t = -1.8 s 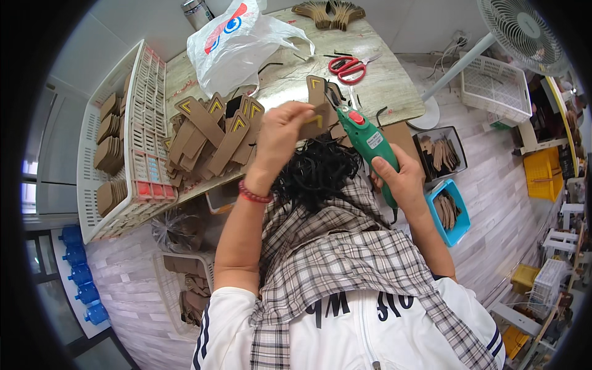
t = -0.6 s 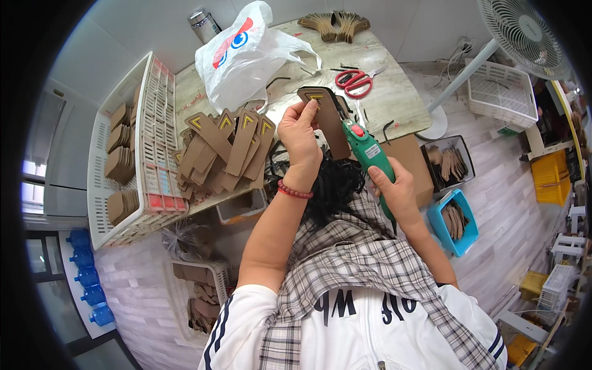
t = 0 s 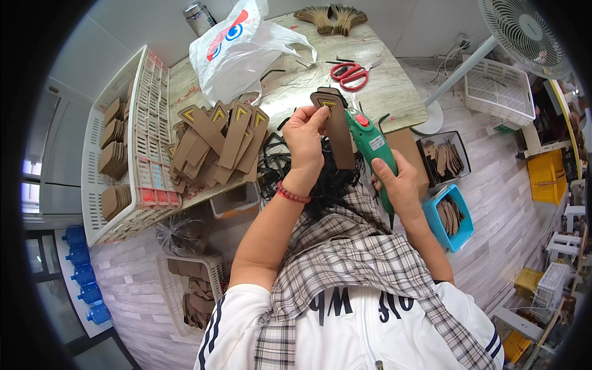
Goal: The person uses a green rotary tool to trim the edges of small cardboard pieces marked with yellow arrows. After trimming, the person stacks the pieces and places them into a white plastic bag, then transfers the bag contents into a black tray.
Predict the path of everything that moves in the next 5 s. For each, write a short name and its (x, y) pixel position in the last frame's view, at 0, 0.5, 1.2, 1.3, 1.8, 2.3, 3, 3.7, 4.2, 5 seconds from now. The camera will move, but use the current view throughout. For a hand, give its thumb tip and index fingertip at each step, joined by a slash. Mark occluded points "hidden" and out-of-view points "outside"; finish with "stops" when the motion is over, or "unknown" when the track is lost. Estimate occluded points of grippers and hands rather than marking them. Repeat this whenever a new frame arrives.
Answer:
green electric cutter: (374, 146) (373, 149) (377, 147) (376, 147) (384, 154) (377, 148) (373, 150) (374, 150) (374, 151) (380, 150)
brown strip with yellow arrow: (338, 130) (317, 120) (322, 127) (323, 129) (241, 137) stops
brown strip with yellow arrow: hidden hidden hidden hidden (330, 115) (326, 108) (336, 125) (321, 131) (317, 127) (303, 112)
left hand: (325, 107)/(324, 108) (315, 102)/(317, 99) (326, 112)/(327, 109) (325, 114)/(326, 111) (334, 107)/(311, 101) (309, 89)/(308, 88) (318, 103)/(318, 102) (317, 104)/(319, 101) (321, 107)/(324, 102) (280, 88)/(283, 87)

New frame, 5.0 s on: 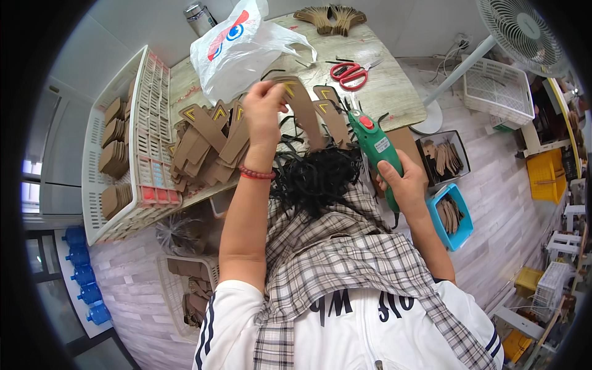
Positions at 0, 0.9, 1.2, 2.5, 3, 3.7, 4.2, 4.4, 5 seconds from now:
green electric cutter: (379, 148) (367, 156) (368, 157) (372, 155) (370, 150) (381, 154) (369, 152) (370, 151) (374, 149)
brown strip with yellow arrow: (303, 111) (281, 97) (285, 95) (303, 97) (268, 104) (232, 141) stops
brown strip with yellow arrow: (333, 120) (333, 120) (333, 120) (333, 120) (333, 120) (333, 120) (324, 121) (328, 124) (334, 139)
left hand: (281, 87)/(284, 86) (314, 117)/(317, 116) (317, 117)/(318, 116) (330, 125)/(330, 128) (299, 121)/(302, 121) (328, 112)/(315, 103) (306, 103)/(305, 100) (313, 106)/(312, 104) (323, 115)/(325, 114)
right hand: (379, 162)/(379, 158) (370, 172)/(373, 165) (371, 173)/(373, 165) (376, 171)/(377, 167) (372, 164)/(372, 160) (383, 166)/(383, 164) (369, 168)/(373, 159) (372, 167)/(373, 161) (375, 164)/(376, 159)

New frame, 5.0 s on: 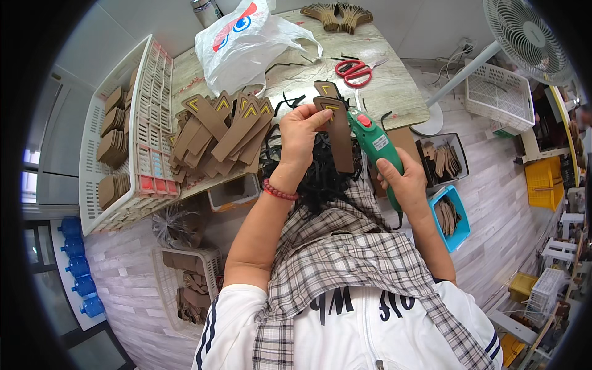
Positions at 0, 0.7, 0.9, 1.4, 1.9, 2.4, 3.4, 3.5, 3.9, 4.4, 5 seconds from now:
brown strip with yellow arrow: (339, 134) (321, 130) (322, 133) (279, 83) (292, 89) (298, 84) (244, 108) (236, 125) stops
brown strip with yellow arrow: (328, 92) (328, 92) (328, 92) (328, 92) (328, 92) (328, 92) (328, 92) (328, 92) (331, 90) (337, 94) (343, 116)
left hand: (328, 110)/(329, 109) (325, 107)/(329, 109) (330, 115)/(333, 116) (267, 103)/(270, 103) (315, 110)/(316, 110) (319, 111)/(321, 108) (283, 102)/(282, 100) (304, 97)/(295, 102) (327, 88)/(320, 88) (316, 90)/(313, 91) (329, 103)/(325, 102)

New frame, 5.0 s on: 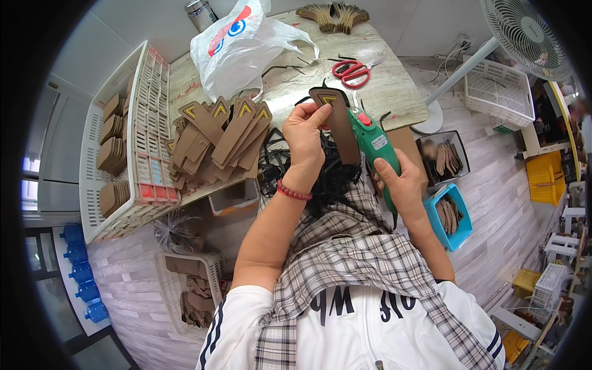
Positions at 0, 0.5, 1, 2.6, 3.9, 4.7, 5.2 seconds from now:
green electric cutter: (376, 146) (376, 147) (375, 148) (378, 163) (376, 160) stops
brown strip with yellow arrow: (339, 126) (325, 129) (319, 122) (315, 97) (305, 100) (311, 99) (316, 102)
left hand: (327, 106)/(323, 105) (322, 108)/(320, 103) (318, 106)/(318, 99) (322, 123)/(320, 119) (331, 121)/(323, 116) (330, 124)/(325, 119) (339, 130)/(334, 125)
right hand: (377, 160)/(377, 158) (377, 163)/(378, 157) (377, 164)/(376, 156) (378, 176)/(379, 171) (376, 175)/(378, 170) (377, 178)/(379, 171) (376, 173)/(378, 168)

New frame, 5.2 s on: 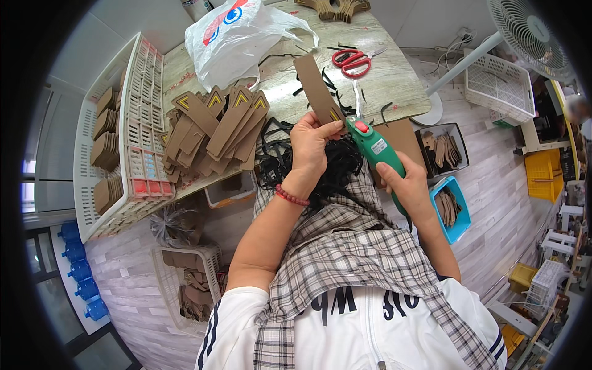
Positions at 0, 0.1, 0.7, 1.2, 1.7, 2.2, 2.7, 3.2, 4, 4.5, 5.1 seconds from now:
green electric cutter: (376, 150) (376, 149) (393, 111) (367, 77) (374, 82) stops
brown strip with yellow arrow: (317, 92) (318, 93) (327, 109) (299, 131) (298, 137) (316, 130) (261, 124) (275, 87) hidden hidden hidden
pile of brown strips: (213, 133) (213, 133) (213, 133) (213, 133) (213, 133) (213, 133) (218, 129) (236, 105) (234, 111) (226, 119) (206, 140)
left hand: (339, 121)/(335, 116) (341, 122)/(336, 117) (324, 130)/(324, 119) (288, 130)/(283, 131) (280, 136)/(283, 136) (207, 144)/(207, 146) (199, 124)/(185, 125) (218, 110)/(197, 123) (202, 115)/(207, 113) (200, 131)/(212, 123) (174, 165)/(186, 149)
right hand: (379, 166)/(380, 160) (378, 164)/(379, 159) (392, 120)/(395, 127) (357, 83)/(372, 65) (318, 124)/(323, 96) (315, 121)/(313, 128) (269, 109)/(267, 116) (272, 80)/(278, 85) (253, 80)/(266, 88) (231, 98)/(250, 95) (207, 122)/(236, 108)

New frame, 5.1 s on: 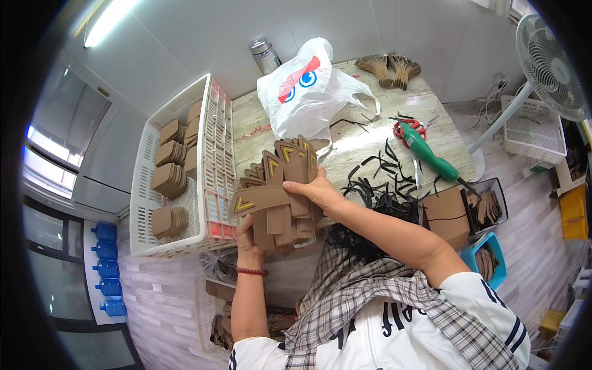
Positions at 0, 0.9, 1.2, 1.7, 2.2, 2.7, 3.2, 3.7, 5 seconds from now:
pile of brown strips: (280, 196) (317, 112) (314, 119) (309, 120) (307, 123) (308, 123) (307, 124) stops
white plastic bag: (306, 93) (306, 93) (306, 93) (306, 93) (288, 83) (287, 86) (285, 83) (289, 77) (294, 68)
left hand: (249, 214)/(260, 200) (299, 119)/(306, 113) (295, 125)/(297, 125) (280, 139)/(270, 125) (266, 136)/(269, 134) (273, 139)/(272, 131) (266, 119)/(266, 118) (265, 97)/(262, 97) (287, 54)/(282, 65)
right hand: (287, 183)/(308, 170) (330, 104)/(344, 92) (321, 111)/(342, 95) (317, 114)/(338, 96) (317, 118)/(338, 96) (318, 118)/(338, 96) (318, 119)/(337, 96) (316, 121)/(332, 96) (312, 123)/(326, 90)

